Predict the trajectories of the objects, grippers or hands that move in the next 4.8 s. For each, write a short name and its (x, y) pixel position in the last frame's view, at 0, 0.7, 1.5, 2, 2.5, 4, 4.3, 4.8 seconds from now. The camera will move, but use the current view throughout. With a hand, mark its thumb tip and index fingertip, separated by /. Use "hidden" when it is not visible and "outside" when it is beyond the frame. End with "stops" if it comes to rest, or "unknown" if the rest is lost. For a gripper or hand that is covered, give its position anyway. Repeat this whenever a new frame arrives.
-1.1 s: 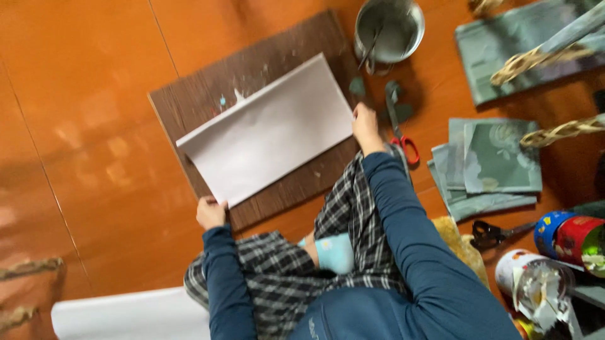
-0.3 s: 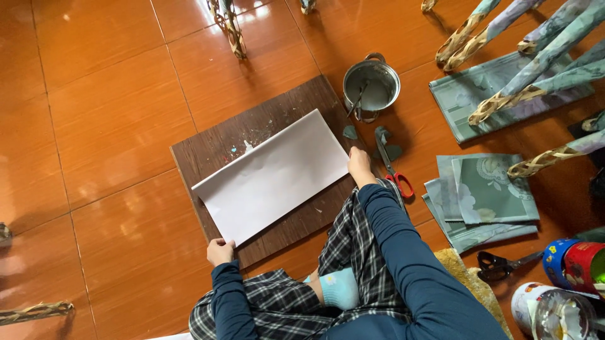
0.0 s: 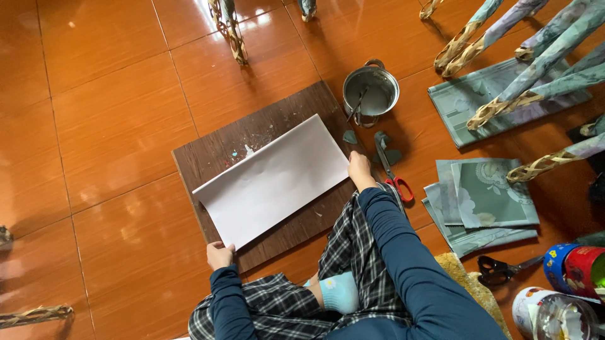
left hand: (235, 242)/(223, 240) (259, 189)/(245, 174) (264, 175)/(251, 163) (259, 179)/(249, 164) (221, 192)/(205, 181) (282, 229)/(262, 203) (269, 233)/(256, 206) (232, 233)/(211, 237)
right hand: (353, 163)/(351, 162) (346, 167)/(345, 164) (303, 162)/(300, 160) (286, 143)/(281, 132) (312, 135)/(313, 113) (298, 148)/(293, 137) (290, 181)/(287, 166) (309, 163)/(315, 149)

